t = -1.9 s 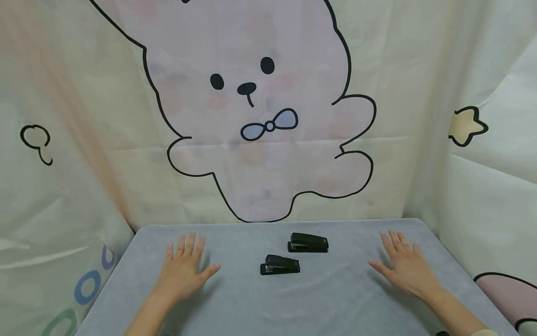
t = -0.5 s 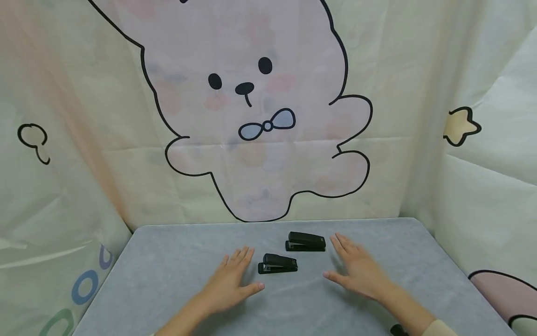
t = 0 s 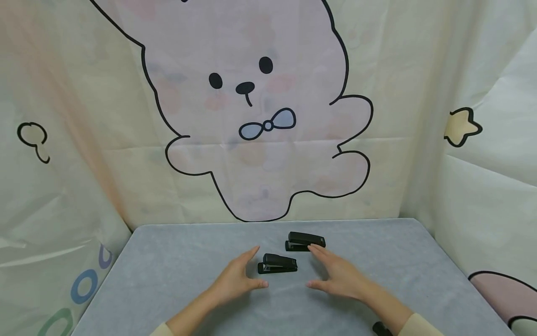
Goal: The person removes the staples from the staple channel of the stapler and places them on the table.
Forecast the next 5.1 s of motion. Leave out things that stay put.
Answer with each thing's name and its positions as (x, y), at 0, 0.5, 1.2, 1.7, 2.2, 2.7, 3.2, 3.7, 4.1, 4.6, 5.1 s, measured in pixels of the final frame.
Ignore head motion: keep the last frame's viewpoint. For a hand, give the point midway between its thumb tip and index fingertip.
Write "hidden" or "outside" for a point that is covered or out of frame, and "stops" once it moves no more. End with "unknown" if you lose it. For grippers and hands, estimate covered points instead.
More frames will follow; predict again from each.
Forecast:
black stapler: (278, 264) (278, 264) (278, 264) (283, 267) (290, 282) (294, 293) stops
left hand: (267, 266) (271, 262) (273, 265) (279, 267) (285, 284) (287, 297) (283, 295) (276, 299) stops
right hand: (311, 265) (298, 266) (294, 266) (300, 272) (308, 287) (312, 299) (309, 297) (298, 291) (291, 293) stops

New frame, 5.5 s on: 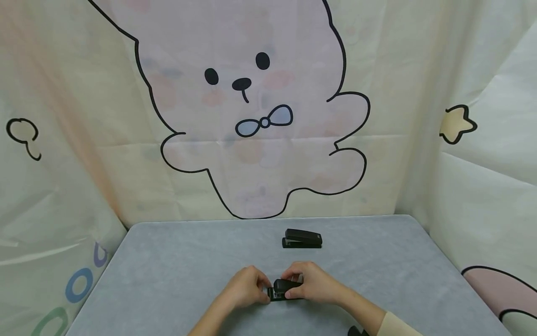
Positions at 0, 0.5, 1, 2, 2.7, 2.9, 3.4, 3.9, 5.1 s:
black stapler: (287, 289) (287, 289) (290, 289) (300, 290) (306, 291) stops
right hand: (285, 291) (287, 289) (296, 282) (326, 281) (337, 287) (339, 290) (342, 295) (332, 281) (296, 298)

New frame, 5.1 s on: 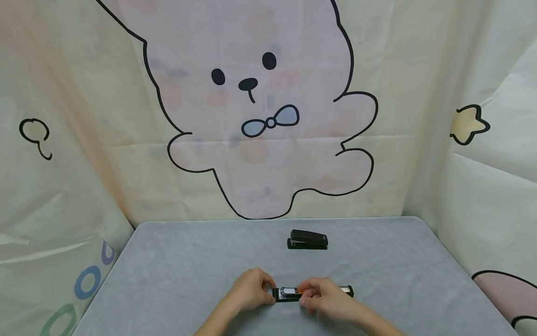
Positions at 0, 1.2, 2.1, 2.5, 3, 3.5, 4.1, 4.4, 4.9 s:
silver strip of staples: (289, 291) (287, 291) (286, 289) (285, 289) (287, 289) (307, 274) (333, 265) (345, 263) (363, 260)
right hand: (301, 299) (295, 294) (292, 292) (292, 293) (295, 294) (314, 279) (342, 270) (355, 269) (371, 265)

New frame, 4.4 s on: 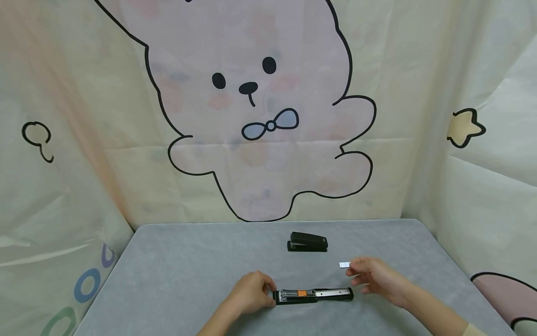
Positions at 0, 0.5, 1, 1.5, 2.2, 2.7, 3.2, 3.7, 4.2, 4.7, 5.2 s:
silver strip of staples: (345, 265) (363, 262) (369, 265) (373, 269) stops
right hand: (355, 271) (371, 267) (379, 270) (384, 273) (387, 269) (374, 270) (359, 288) (351, 298) (346, 299) stops

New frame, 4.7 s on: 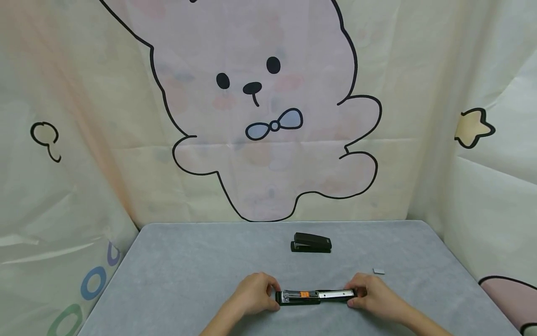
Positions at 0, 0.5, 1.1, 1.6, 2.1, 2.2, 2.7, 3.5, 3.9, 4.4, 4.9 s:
black stapler: (316, 297) (317, 297) (311, 292) (291, 284) (270, 278) (267, 277) (249, 273) (235, 273) (234, 274) stops
left hand: (283, 305) (284, 307) (276, 303) (257, 295) (238, 287) (233, 286) (218, 281) (203, 279) (201, 280) (200, 282) (220, 265)
right hand: (349, 302) (350, 301) (343, 296) (323, 288) (302, 282) (298, 282) (279, 276) (265, 277) (264, 279) (270, 279) (292, 269)

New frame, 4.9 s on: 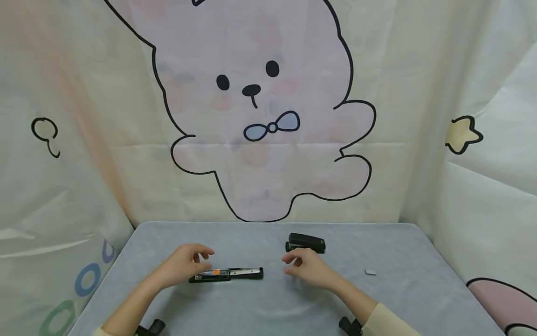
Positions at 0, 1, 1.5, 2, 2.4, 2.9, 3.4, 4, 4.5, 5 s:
black stapler: (305, 243) (305, 243) (305, 243) (305, 243) (306, 243) (306, 243) (306, 243) (308, 247) (305, 256) (304, 273)
left hand: (216, 263) (277, 242) (289, 239) (297, 237) (298, 235) (299, 240) (299, 241) (301, 246) (297, 256) (295, 274)
right hand: (286, 268) (326, 252) (331, 248) (328, 246) (326, 246) (324, 246) (325, 246) (327, 248) (325, 258) (325, 277)

